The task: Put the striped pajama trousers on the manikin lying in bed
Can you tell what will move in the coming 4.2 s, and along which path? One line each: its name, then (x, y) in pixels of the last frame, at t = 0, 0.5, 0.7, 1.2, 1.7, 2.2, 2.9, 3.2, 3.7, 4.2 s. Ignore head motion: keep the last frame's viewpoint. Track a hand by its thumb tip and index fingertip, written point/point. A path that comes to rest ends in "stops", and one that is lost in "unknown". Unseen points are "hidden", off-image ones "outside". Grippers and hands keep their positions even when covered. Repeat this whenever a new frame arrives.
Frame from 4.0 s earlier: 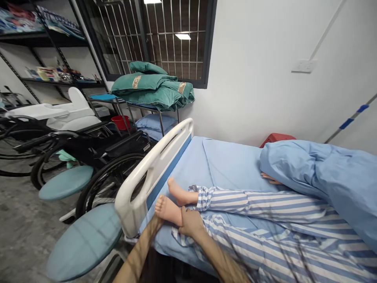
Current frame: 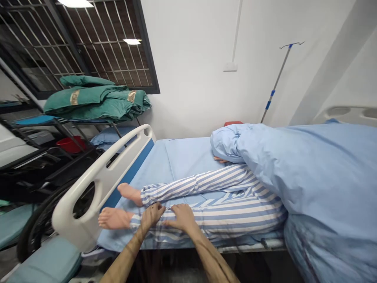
blue and white striped pajama trousers: (227, 206) (225, 204) (222, 200) (211, 199) (215, 196) (217, 196) (216, 197) (215, 196) (217, 197) (219, 194)

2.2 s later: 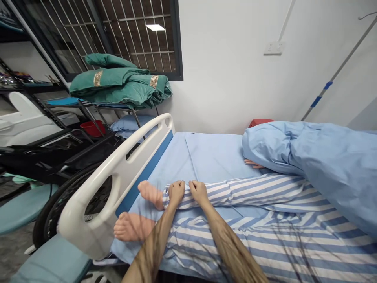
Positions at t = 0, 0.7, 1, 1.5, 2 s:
left hand: (182, 182)/(184, 189) (183, 180)/(185, 187) (185, 171)/(187, 179) (187, 178)/(189, 182) (190, 179)/(191, 183)
right hand: (190, 181)/(193, 190) (186, 177)/(187, 186) (190, 173)/(192, 182) (190, 174)/(191, 181) (195, 176)/(198, 183)

